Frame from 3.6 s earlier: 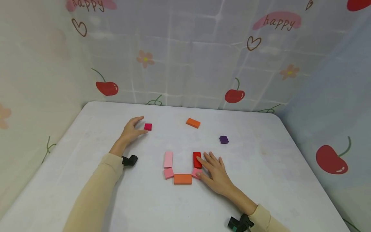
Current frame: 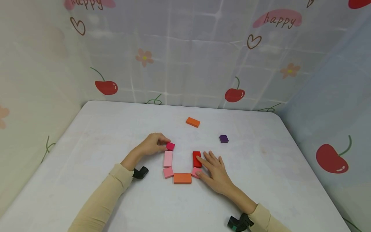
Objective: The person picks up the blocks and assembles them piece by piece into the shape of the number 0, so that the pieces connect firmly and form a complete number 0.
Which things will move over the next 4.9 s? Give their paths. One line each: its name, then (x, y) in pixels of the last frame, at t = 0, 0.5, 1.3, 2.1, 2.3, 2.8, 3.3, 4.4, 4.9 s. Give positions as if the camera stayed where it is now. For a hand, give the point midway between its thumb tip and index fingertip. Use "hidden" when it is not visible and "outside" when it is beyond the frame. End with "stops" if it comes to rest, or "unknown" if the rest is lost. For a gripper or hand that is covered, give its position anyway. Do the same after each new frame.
left hand: (170, 146) (170, 145) (170, 146) (170, 145) (168, 145) (167, 139) (170, 158) (172, 162) (172, 163)

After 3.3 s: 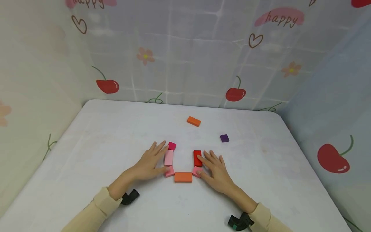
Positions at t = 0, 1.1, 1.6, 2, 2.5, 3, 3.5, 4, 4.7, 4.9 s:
small purple square block: (225, 138) (225, 138) (225, 138) (225, 138) (225, 138) (224, 138) (224, 138) (212, 137) (197, 143) (196, 144)

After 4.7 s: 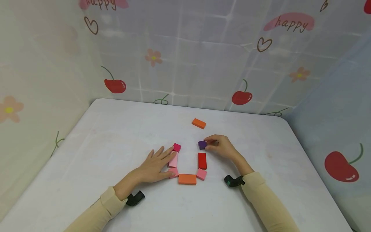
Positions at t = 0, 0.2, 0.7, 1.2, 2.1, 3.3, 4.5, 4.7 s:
right hand: (206, 144) (205, 145) (204, 146) (204, 147) (204, 147) (209, 131) (203, 124) (203, 125)

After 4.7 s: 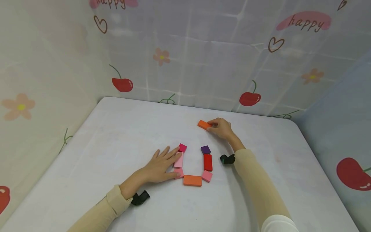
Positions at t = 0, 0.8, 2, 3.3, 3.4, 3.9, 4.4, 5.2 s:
orange rectangular block: (204, 125) (199, 134) (195, 143) stops
right hand: (209, 126) (203, 134) (198, 144) (209, 146) (209, 147) (209, 148) (208, 147) (197, 144)

